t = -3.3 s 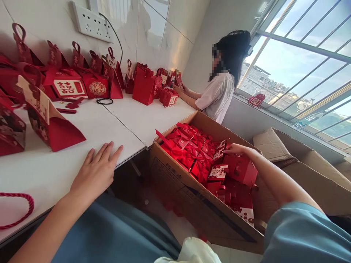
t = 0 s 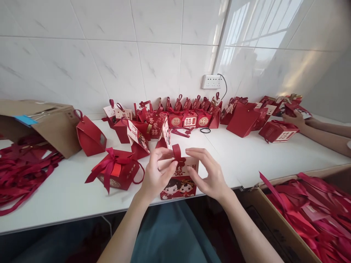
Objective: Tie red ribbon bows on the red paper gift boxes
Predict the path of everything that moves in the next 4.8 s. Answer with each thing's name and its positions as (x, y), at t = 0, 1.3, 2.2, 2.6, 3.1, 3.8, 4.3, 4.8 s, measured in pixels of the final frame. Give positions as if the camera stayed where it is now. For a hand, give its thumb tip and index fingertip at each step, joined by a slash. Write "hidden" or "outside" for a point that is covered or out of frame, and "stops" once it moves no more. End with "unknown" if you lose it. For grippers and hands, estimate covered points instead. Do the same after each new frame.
left hand: (174, 162)/(169, 152) (175, 163)/(177, 161) (177, 163)/(176, 162) (177, 163)/(175, 162) (178, 163)/(175, 162) (178, 162)/(174, 160) (177, 162)/(172, 158) (177, 162)/(171, 161)
right hand: (190, 167)/(186, 154) (186, 161)/(182, 159) (185, 161)/(183, 160) stops

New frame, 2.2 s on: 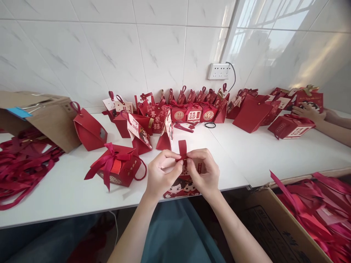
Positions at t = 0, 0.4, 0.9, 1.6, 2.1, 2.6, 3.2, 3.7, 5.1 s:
left hand: (181, 161)/(180, 160) (181, 160)/(179, 159) (182, 160)/(179, 159) (182, 159)/(178, 157) (181, 160)/(175, 154) (181, 159)/(175, 158) stops

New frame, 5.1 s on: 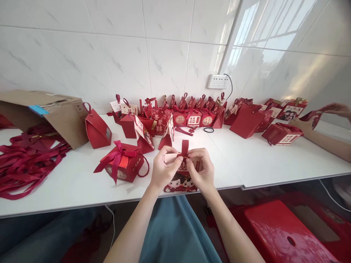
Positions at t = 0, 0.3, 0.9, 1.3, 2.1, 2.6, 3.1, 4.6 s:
red gift box with cartoon couple: (183, 176) (178, 179) (176, 181) (178, 176) (177, 178) (178, 177) (177, 178) (196, 176)
left hand: (182, 157)/(177, 156) (178, 158)/(173, 157) (177, 160)/(171, 156) (171, 184)/(166, 163) (176, 158)/(176, 156) (176, 158)/(175, 156) (176, 158)/(174, 156) (187, 205)/(171, 166)
right hand: (189, 159)/(189, 158) (185, 159)/(186, 162) (183, 164)/(185, 156) (190, 181)/(195, 161) (185, 157)/(184, 155) (183, 158)/(184, 156) (183, 158)/(184, 156) (206, 183)/(199, 172)

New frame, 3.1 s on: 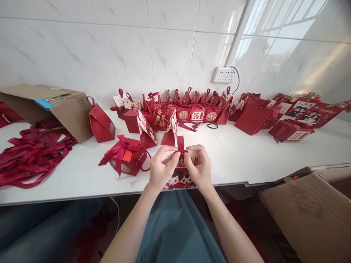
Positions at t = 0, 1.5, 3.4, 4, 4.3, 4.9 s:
red gift box with cartoon couple: (180, 172) (199, 171) (213, 192) (196, 169) (194, 166) (194, 178)
left hand: (179, 153)/(177, 151) (189, 199)/(173, 160) (194, 208)/(180, 166) (177, 173)/(193, 174) (180, 176)/(191, 170) (211, 207)/(206, 188)
right hand: (186, 152)/(187, 151) (209, 178)/(202, 167) (218, 191)/(210, 167) (208, 188)/(212, 167) (215, 190)/(216, 165) (221, 188)/(214, 168)

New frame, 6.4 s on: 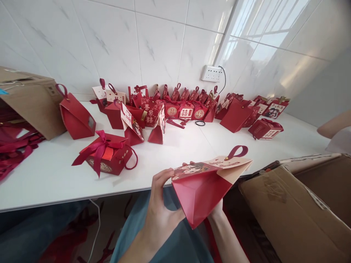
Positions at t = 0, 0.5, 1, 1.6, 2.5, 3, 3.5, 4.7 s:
red gift box with cartoon couple: (204, 187) (189, 180) (184, 170) (182, 173) (186, 184) (186, 184) (185, 182) (188, 170)
left hand: (191, 203)/(173, 172) (189, 198)/(170, 173) (184, 193)/(180, 172) (187, 197)/(184, 182) (191, 206)/(183, 186) (191, 206)/(183, 186) (189, 202)/(181, 184) (181, 191)/(163, 166)
right hand: (208, 183)/(193, 164) (202, 184)/(195, 172) (202, 187)/(198, 168) (202, 185)/(198, 166) (209, 167)/(217, 167) (211, 164)/(215, 170) (209, 168)/(212, 172) (208, 168)/(202, 163)

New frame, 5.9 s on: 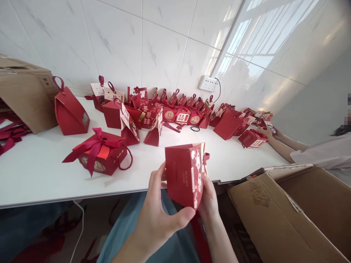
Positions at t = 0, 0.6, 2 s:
red gift box with cartoon couple: (185, 175) (199, 187) (322, 223)
left hand: (191, 201)/(170, 162) (184, 206)/(174, 169) (197, 183)/(201, 168)

